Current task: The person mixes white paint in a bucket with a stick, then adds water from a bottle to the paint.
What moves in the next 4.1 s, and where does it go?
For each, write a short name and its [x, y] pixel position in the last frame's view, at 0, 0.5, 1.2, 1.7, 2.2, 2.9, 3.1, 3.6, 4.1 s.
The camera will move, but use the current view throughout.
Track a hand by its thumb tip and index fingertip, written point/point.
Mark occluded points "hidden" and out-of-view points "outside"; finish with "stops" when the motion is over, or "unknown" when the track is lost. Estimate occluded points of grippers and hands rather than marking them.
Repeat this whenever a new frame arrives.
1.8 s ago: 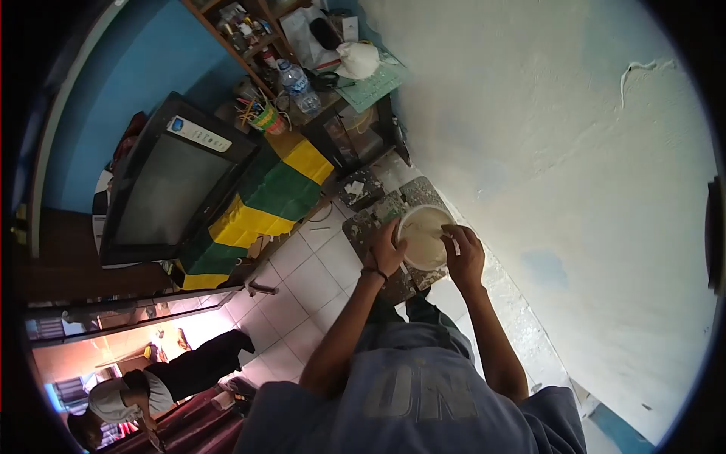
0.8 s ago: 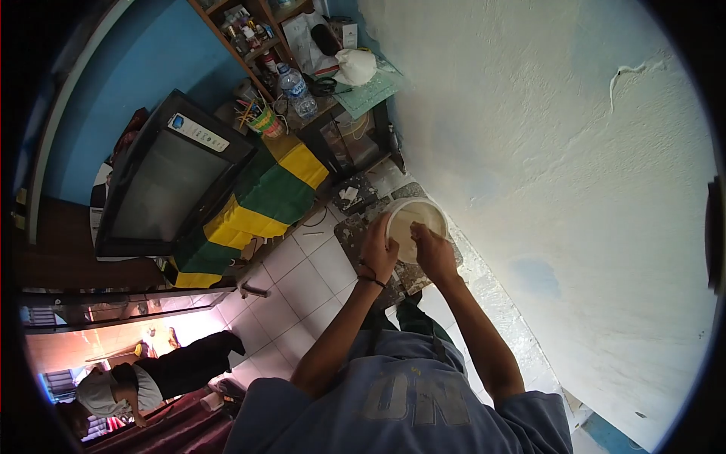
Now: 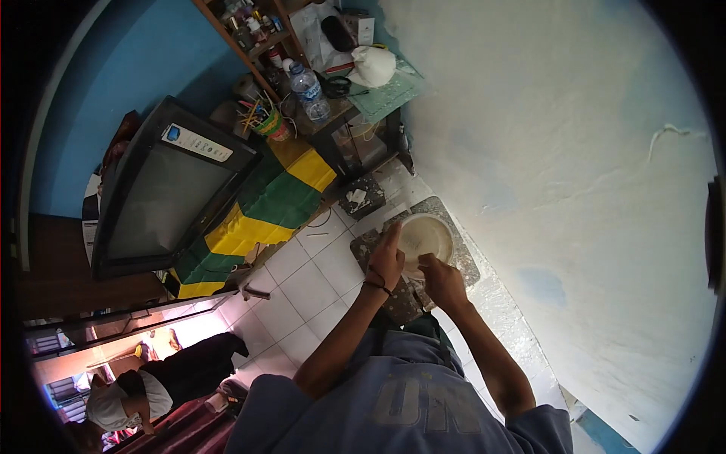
white paint bucket: [425, 242] [420, 231] stops
paint-covered stirring stick: [420, 262] [412, 245] [428, 220] stops
plastic bag of white material: [373, 66] [373, 66] [375, 63] [374, 65] [388, 67] [434, 265] [438, 313] [448, 336] [430, 313]
left hand: [396, 249]/[397, 222] [393, 230]/[397, 201] [365, 70]/[366, 63] [357, 49]/[359, 46] [379, 38]/[380, 34] [484, 217]/[483, 197] [484, 288]/[480, 275] [466, 314]/[476, 273] [428, 214]/[428, 208]
right hand: [426, 270]/[425, 261] [419, 246]/[421, 236] [441, 230]/[445, 205] [436, 225]/[444, 203] [428, 163]/[451, 129] [477, 226]/[473, 213] [464, 289]/[456, 274] [480, 320]/[453, 318] [447, 288]/[435, 292]

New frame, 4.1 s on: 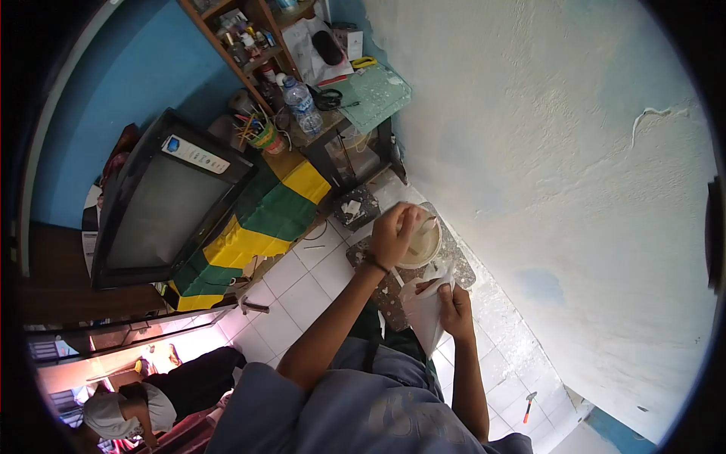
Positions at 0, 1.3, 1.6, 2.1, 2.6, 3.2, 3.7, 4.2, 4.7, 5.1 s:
plastic bag of white material: [427, 313] [424, 288] [418, 289] [412, 285] [414, 277] [415, 272] [416, 281] [414, 278] [410, 264] [422, 257]
left hand: [419, 215]/[419, 210] [427, 248]/[428, 254] [420, 252]/[417, 257] [391, 300]/[393, 266] [408, 319]/[410, 272] [412, 314]/[411, 287] [413, 316]/[413, 298] [411, 291]/[414, 287] [406, 273]/[412, 269] [416, 268]/[420, 266]
right hand: [442, 287]/[430, 292] [425, 266]/[425, 273] [422, 257]/[422, 270] [419, 250]/[420, 268] [419, 244]/[420, 259] [409, 237]/[413, 251] [412, 245]/[420, 257] [400, 240]/[424, 235] [398, 237]/[414, 234] [405, 244]/[402, 243]

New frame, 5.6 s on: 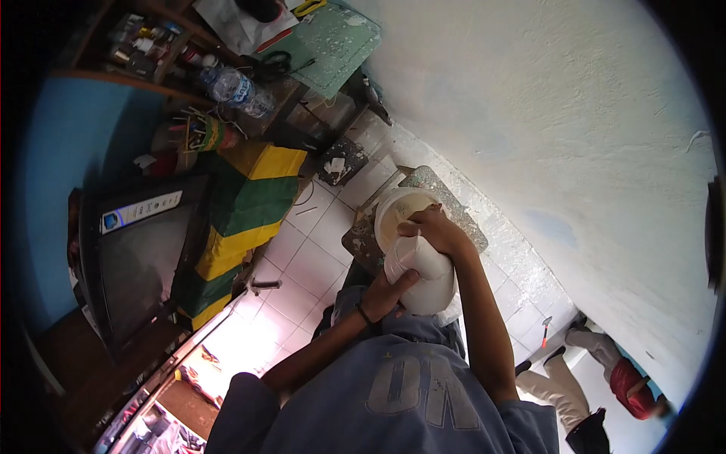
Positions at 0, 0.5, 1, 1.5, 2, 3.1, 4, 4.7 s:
plastic bag of white material: [422, 274] [418, 273] [416, 271] [416, 279] [415, 283] [417, 287] [415, 294] [412, 298]
left hand: [413, 273]/[415, 265] [415, 273]/[411, 265] [416, 274]/[410, 265] [415, 284]/[412, 264] [412, 287]/[410, 267] [417, 306]/[418, 284] [411, 326]/[414, 304] [404, 332]/[413, 294]
right hand: [407, 238]/[403, 235] [407, 238]/[407, 232] [407, 236]/[404, 227] [411, 243]/[401, 239] [407, 241]/[404, 240] [399, 236]/[407, 234] [407, 254]/[411, 250] [408, 260]/[414, 258]

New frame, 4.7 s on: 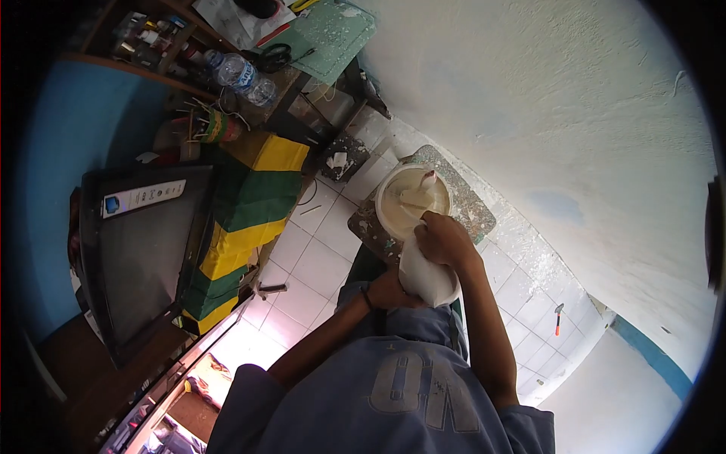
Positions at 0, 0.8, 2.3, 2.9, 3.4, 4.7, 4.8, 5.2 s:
plastic bag of white material: [428, 271] [431, 264] [421, 279] [427, 276] [426, 276] [430, 277] [432, 276] [441, 278]
left hand: [421, 308]/[428, 269] [430, 294]/[419, 251] [413, 273]/[416, 253] [406, 263]/[421, 267] [407, 263]/[418, 261] [418, 272]/[425, 262] [421, 271]/[429, 262] [427, 277]/[433, 271]
right hand: [420, 229]/[426, 229] [410, 219]/[418, 219] [428, 228]/[434, 229] [413, 223]/[419, 226] [410, 219]/[415, 223] [406, 218]/[421, 219] [406, 219]/[423, 224] [402, 234]/[420, 233]

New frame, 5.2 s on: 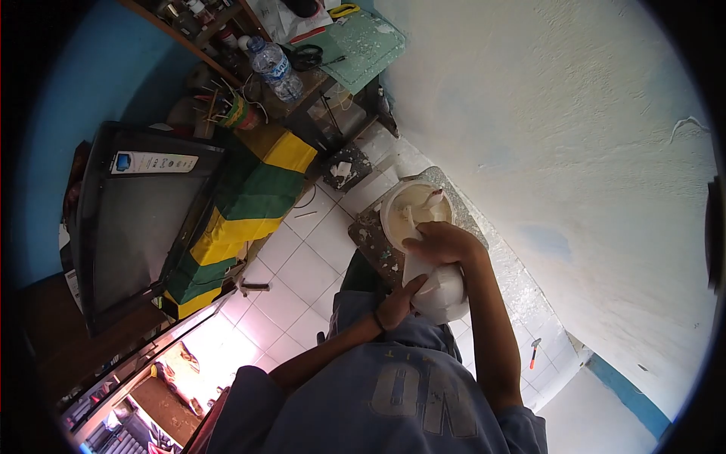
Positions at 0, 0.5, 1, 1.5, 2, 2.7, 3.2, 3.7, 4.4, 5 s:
left hand: [424, 287]/[429, 283] [430, 284]/[437, 289] [431, 291]/[427, 286] [432, 285]/[424, 272] [428, 285]/[418, 260] stops
right hand: [407, 242]/[421, 245] [418, 247]/[427, 237] [413, 250]/[425, 236] [423, 242]/[429, 235] [426, 243]/[429, 241] [431, 244]/[433, 244] [430, 242]/[435, 245] [433, 248]/[432, 246] [425, 244]/[430, 247] [424, 242]/[430, 247]

